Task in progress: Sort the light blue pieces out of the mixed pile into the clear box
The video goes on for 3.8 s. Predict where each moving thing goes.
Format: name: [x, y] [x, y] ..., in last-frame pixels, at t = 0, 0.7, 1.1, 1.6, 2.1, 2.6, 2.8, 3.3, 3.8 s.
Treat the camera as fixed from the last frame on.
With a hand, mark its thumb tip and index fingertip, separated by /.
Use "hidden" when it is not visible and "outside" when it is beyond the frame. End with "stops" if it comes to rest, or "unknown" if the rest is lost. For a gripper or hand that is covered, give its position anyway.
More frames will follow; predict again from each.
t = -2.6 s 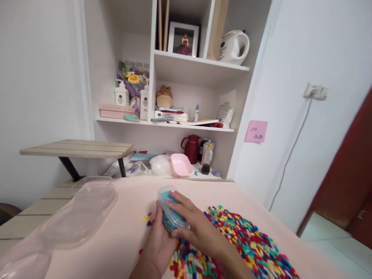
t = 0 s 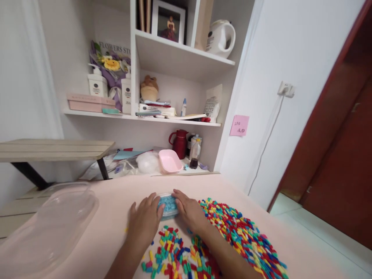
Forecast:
lidded clear box of light blue pieces: [167, 205] [165, 207] [158, 209] [158, 210] [158, 211] [159, 210] [159, 208] [161, 200] [148, 199]
left hand: [164, 206]/[164, 201] [147, 201]/[145, 193] [149, 205]/[153, 196] [151, 205]/[155, 196] [155, 206]/[157, 194] [152, 206]/[153, 192] [128, 193]/[134, 185] [134, 194]/[139, 189] [136, 191]/[138, 185]
right hand: [177, 201]/[171, 195] [177, 214]/[175, 191] [155, 227]/[153, 200] [154, 238]/[152, 202] [157, 235]/[153, 201] [156, 233]/[152, 202] [161, 231]/[152, 197] [164, 213]/[159, 187] [139, 205]/[145, 184]

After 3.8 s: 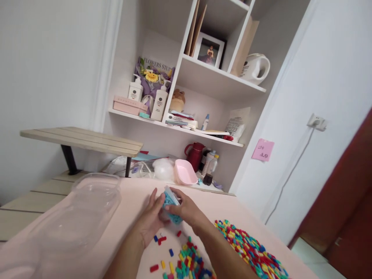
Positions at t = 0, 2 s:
lidded clear box of light blue pieces: [172, 205] [167, 198]
left hand: [164, 194]/[160, 189] [152, 188]/[154, 184]
right hand: [165, 210]/[168, 190] [171, 194]/[174, 198]

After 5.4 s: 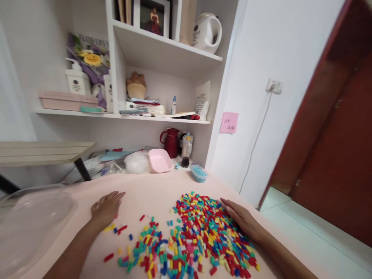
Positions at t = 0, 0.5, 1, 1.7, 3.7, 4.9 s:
pile of mixed colored pieces: [198, 235] [200, 242] [198, 242] [159, 253] [142, 235] [137, 234]
left hand: [118, 201]/[124, 194] [90, 203]/[101, 198] [104, 235]/[103, 218] [110, 246]/[109, 221] [101, 252]/[112, 228] [111, 243]/[110, 223]
right hand: [228, 210]/[222, 201] [226, 211]/[219, 204] [241, 224]/[237, 213] [164, 245]/[167, 220] [147, 219]/[141, 204] [123, 269]/[117, 247]

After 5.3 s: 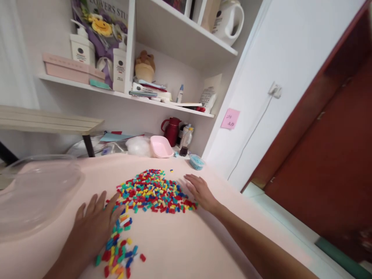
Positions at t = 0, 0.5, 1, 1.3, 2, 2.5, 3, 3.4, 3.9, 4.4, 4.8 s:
pile of mixed colored pieces: [148, 198] [147, 194] [152, 196] [150, 195] [142, 210] [146, 207] [144, 204] [148, 206] [151, 208] [147, 209] [151, 211]
left hand: [113, 214]/[115, 196] [110, 221]/[116, 207] [114, 216]/[115, 201] [119, 212]/[116, 197] [117, 207]/[115, 193] [101, 219]/[99, 204] [137, 235]/[132, 205] [127, 199]/[130, 183] [138, 200]/[137, 186] [137, 181]/[135, 175] [125, 222]/[130, 196]
right hand: [189, 184]/[184, 178] [172, 199]/[176, 183] [184, 175]/[184, 169] [163, 168]/[158, 168] [156, 188]/[144, 187] [190, 237]/[184, 196] [156, 225]/[151, 196] [170, 179]/[169, 168] [155, 180]/[147, 174] [138, 176]/[129, 176] [176, 178]/[169, 173]

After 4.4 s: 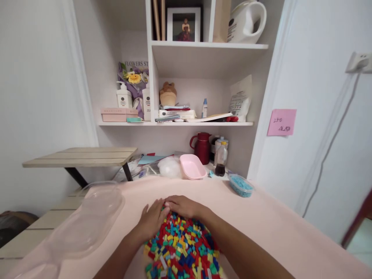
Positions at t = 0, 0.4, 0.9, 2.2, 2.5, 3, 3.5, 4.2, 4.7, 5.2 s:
pile of mixed colored pieces: [180, 248] [182, 256] [178, 261] [173, 257] stops
clear plastic lid: [99, 202] [99, 202] [99, 202] [99, 202] [99, 202] [99, 202] [96, 206] [84, 227] outside outside
left hand: [167, 209]/[166, 201] [154, 267]/[160, 230] outside/[185, 241] outside outside outside/[109, 277] [90, 207]/[91, 208] [94, 223]/[99, 221] outside [90, 246]/[84, 242]
right hand: [167, 206]/[160, 203] [210, 213]/[202, 203] [181, 213]/[180, 201] [193, 210]/[191, 204] [187, 227]/[180, 213] [221, 213]/[213, 213] [221, 211]/[214, 214] [216, 214]/[209, 217] [215, 216]/[208, 221] [213, 218]/[208, 221]

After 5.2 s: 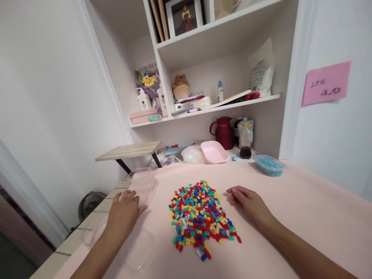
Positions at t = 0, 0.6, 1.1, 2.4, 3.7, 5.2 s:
clear plastic lid: [138, 250] [138, 250] [138, 250] [131, 244] [145, 181] [145, 179]
empty clear plastic box: [135, 201] [137, 196] [203, 208] [249, 181] [246, 177] [236, 181]
left hand: [142, 204]/[139, 202] [137, 194]/[138, 195] [222, 240]/[228, 234] [138, 234]/[137, 232] [169, 199]/[170, 189] [170, 202]/[175, 194]
right hand: [232, 190]/[228, 194] [237, 185]/[233, 185] [219, 231]/[209, 224] [251, 193]/[251, 190] [252, 193]/[249, 189] [256, 196]/[248, 171]

